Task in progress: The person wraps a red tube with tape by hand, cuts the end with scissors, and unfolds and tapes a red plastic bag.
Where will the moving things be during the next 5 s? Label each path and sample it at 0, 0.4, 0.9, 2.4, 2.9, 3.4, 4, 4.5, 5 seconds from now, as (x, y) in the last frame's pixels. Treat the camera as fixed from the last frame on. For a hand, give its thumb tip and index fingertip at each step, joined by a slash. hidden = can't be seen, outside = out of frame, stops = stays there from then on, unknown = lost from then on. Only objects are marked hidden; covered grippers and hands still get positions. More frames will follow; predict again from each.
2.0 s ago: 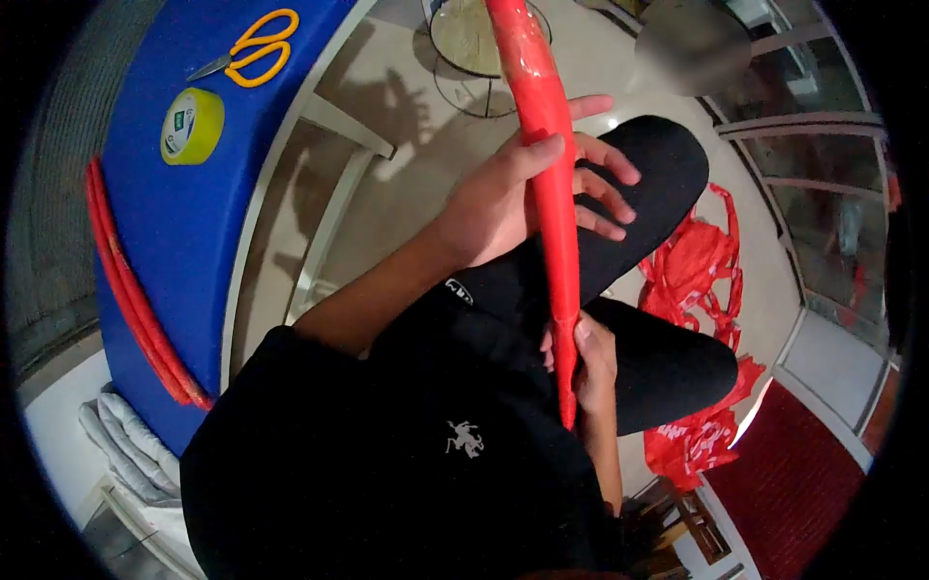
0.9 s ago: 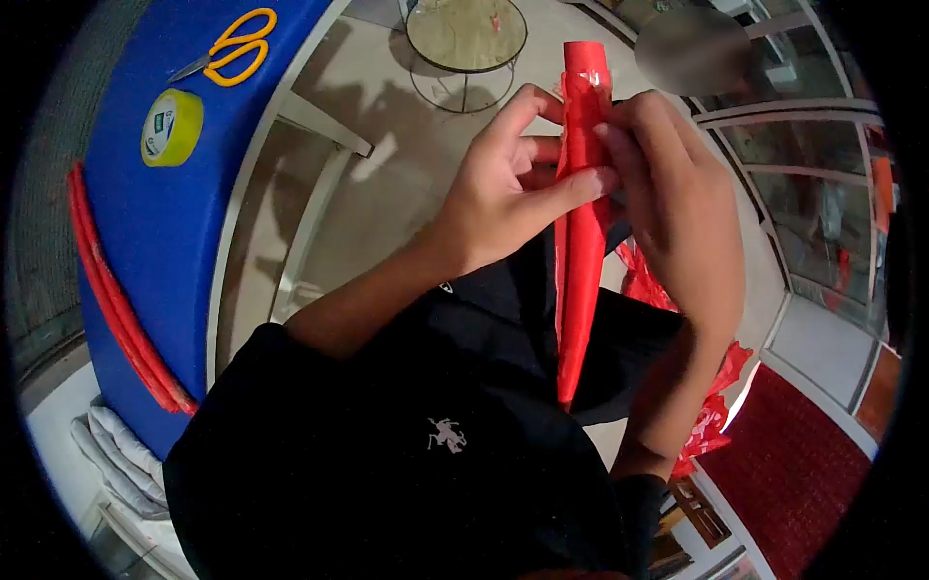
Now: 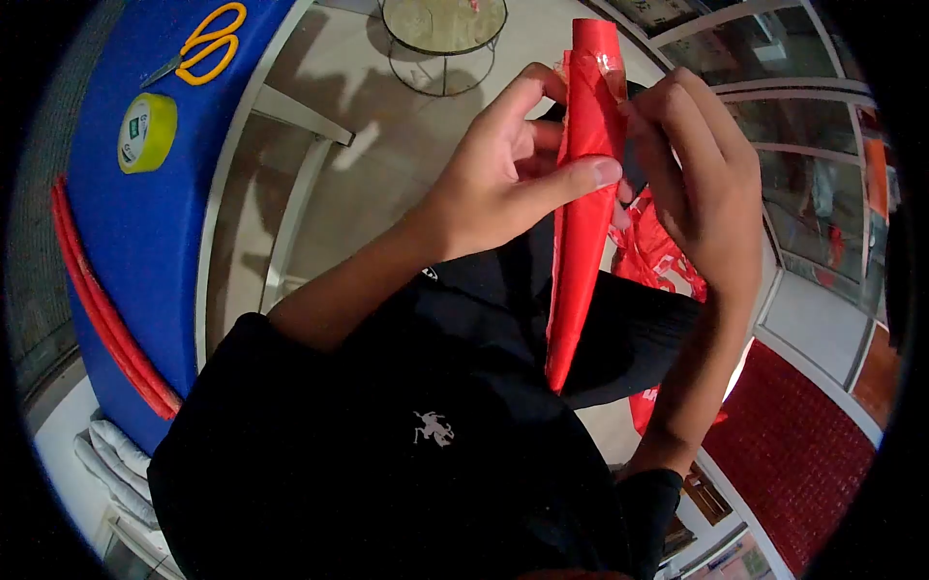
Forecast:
red wrapped tube: (586, 200) (578, 207) (572, 206) (572, 220) (566, 219) (569, 245) (534, 223) (526, 207) (533, 204)
left hand: (613, 177)/(593, 106) (594, 170)/(585, 81) (590, 153)/(583, 89) (588, 141)/(571, 168) (583, 130)/(564, 154) (589, 182)/(608, 207) (494, 90)/(537, 93) (501, 73)/(481, 64) (507, 77)/(504, 77)
right hand: (643, 127)/(648, 110) (626, 121)/(632, 111) (610, 92)/(616, 91) (578, 99)/(600, 106) (589, 68)/(603, 78) (816, 72)/(804, 76) (694, 171)/(703, 164) (531, 309)/(531, 301) (544, 298)/(545, 286)

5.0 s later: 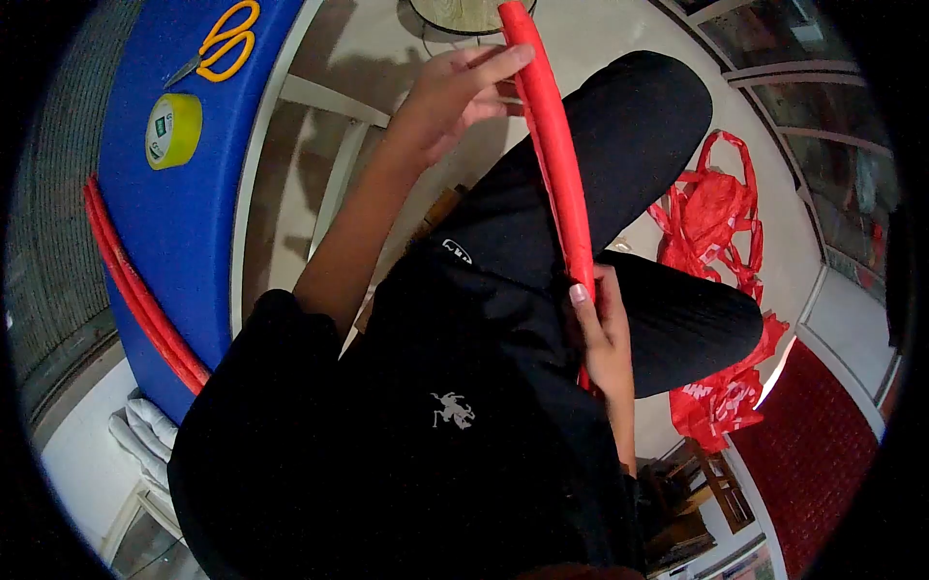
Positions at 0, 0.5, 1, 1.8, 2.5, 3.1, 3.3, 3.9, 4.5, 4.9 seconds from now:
red wrapped tube: (563, 186) (565, 183) (548, 189) (553, 187) (559, 190) (583, 186) (555, 190) (535, 184) (531, 193) (544, 236)
left hand: (525, 51)/(526, 52) (510, 57)/(511, 52) (487, 31)/(478, 2) (527, 63)/(516, 37) (529, 82)/(524, 47) (510, 49)/(504, 29) (524, 59)/(515, 63) (497, 59)/(478, 67) (422, 49)/(418, 22) (185, 150)/(157, 133)
right hand: (577, 286)/(579, 273) (572, 291)/(564, 286) (563, 300)/(559, 300) (569, 285)/(561, 298) (573, 277)/(563, 287) (588, 272)/(570, 278) (580, 272)/(560, 280) (545, 283)/(561, 280) (546, 285)/(571, 265) (578, 272)/(605, 242)

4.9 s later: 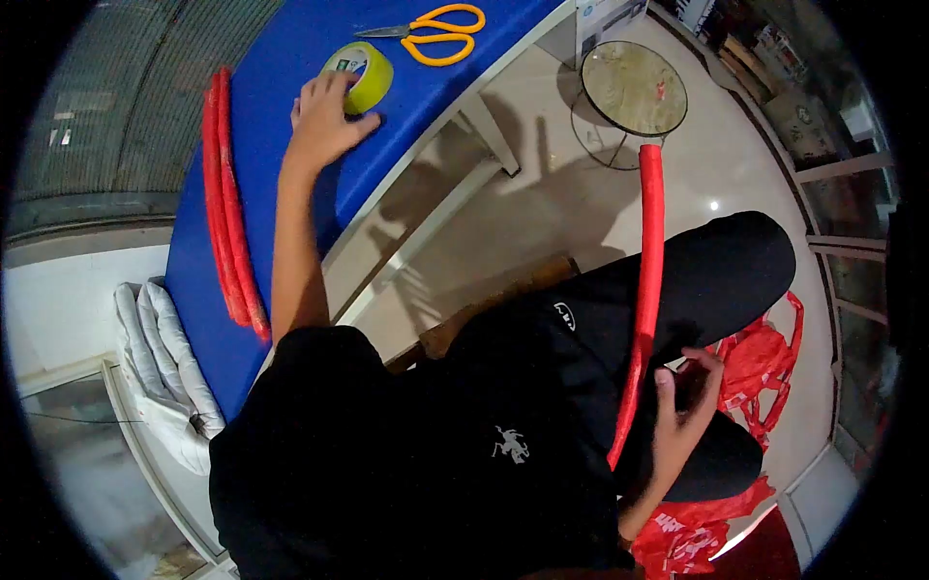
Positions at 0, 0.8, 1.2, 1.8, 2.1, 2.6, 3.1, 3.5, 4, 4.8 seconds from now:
yellow tape roll: (357, 77) (444, 117) (593, 274) (628, 400) (600, 435) (656, 450) (731, 436) (693, 468) (547, 46) (352, 113)
strip of clear tape: hidden hidden (761, 294) (774, 445) (747, 539) outside outside outside outside (696, 430)
left hand: (363, 104)/(342, 71) (446, 134)/(434, 122) (534, 260)/(581, 254) (596, 448)/(679, 381) (640, 465)/(646, 446) (604, 572)/(652, 553) (699, 539)/(738, 489) (708, 508)/(746, 461) (511, 21)/(506, 3) (636, 301)/(669, 291)
right hand: (659, 371)/(687, 355) (504, 124)/(529, 80) (868, 261)/(859, 257) unknown

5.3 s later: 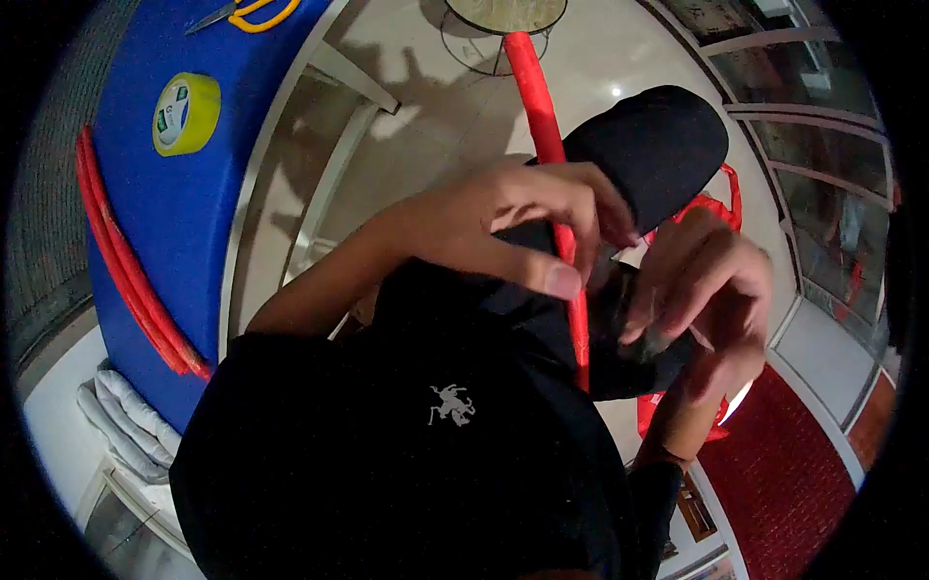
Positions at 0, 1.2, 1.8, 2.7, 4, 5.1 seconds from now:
red wrapped tube: (563, 232) (564, 191) (567, 193) (603, 209) (618, 221) (674, 250)
strip of clear tape: (624, 297) (583, 91) (607, 103) (678, 101) (711, 158) hidden
left hand: (565, 298)/(582, 266) (505, 93)/(507, 94) (497, 95)/(542, 88) (611, 161)/(624, 143) (664, 175)/(651, 178) (736, 295)/(726, 321)
right hand: (659, 369)/(671, 307) (585, 44)/outside (662, 45)/(660, 23) (751, 67)/(744, 46) (792, 161)/(794, 136) (642, 135)/(620, 91)

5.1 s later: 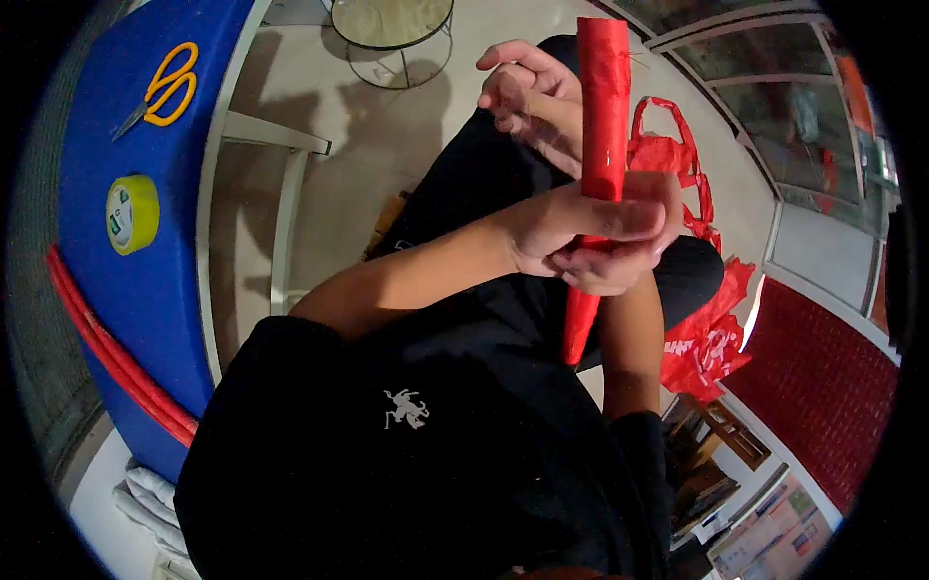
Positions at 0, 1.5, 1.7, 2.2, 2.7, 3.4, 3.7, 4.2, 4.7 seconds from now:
red wrapped tube: (601, 196) (564, 143) (549, 137) (544, 141) (469, 112) (675, 122) (507, 82) hidden (39, 248)
orange-handled scissors: (160, 91) (160, 91) (160, 91) (160, 91) (160, 91) (160, 91) (160, 91) (160, 91) (132, 106)
left hand: (639, 215)/(651, 247) (497, 29)/(524, 4) (468, 20)/(518, 4) (455, 5)/(512, 7) outside (523, 209)/(541, 136) (298, 171)/(340, 71) unknown
right hand: (508, 95)/(478, 62) (586, 205)/(554, 203) (553, 206)/(563, 194) (548, 202)/(555, 188) (511, 215)/(505, 209) unknown

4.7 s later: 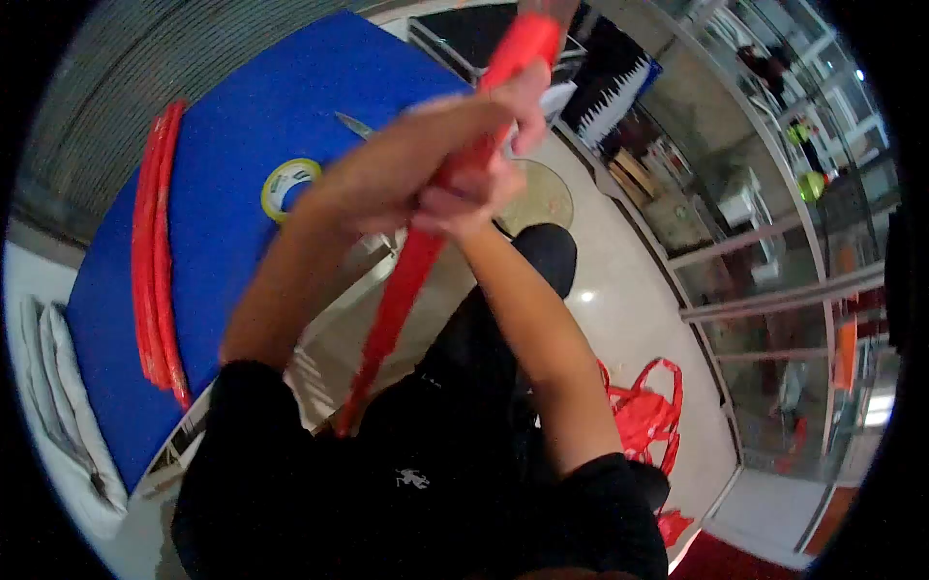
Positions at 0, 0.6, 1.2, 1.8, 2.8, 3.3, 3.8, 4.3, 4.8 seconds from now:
red wrapped tube: (428, 239) (636, 331) (630, 397) (622, 399) (628, 405) (615, 405) (624, 407) (632, 403) (632, 411)
orange-handled scissors: (356, 126) (591, 349) (633, 456) (615, 434) (623, 447) (612, 457) (601, 457) (593, 457) (593, 469)
left hand: (518, 64)/(516, 146) (722, 270)/(705, 302) (679, 394)/(669, 398) (670, 401)/(661, 399) (671, 406)/(665, 400) (657, 415)/(652, 411) (662, 415)/(644, 417) (679, 390)/(678, 386) (693, 403)/(684, 407)
right hand: (396, 158)/(414, 133) (573, 347)/(570, 338) (591, 480)/(633, 458) (593, 437)/(611, 435) (625, 465)/(611, 450) (586, 474)/(610, 462) (609, 476)/(580, 457) (622, 493)/(572, 474) (595, 494)/(583, 469)

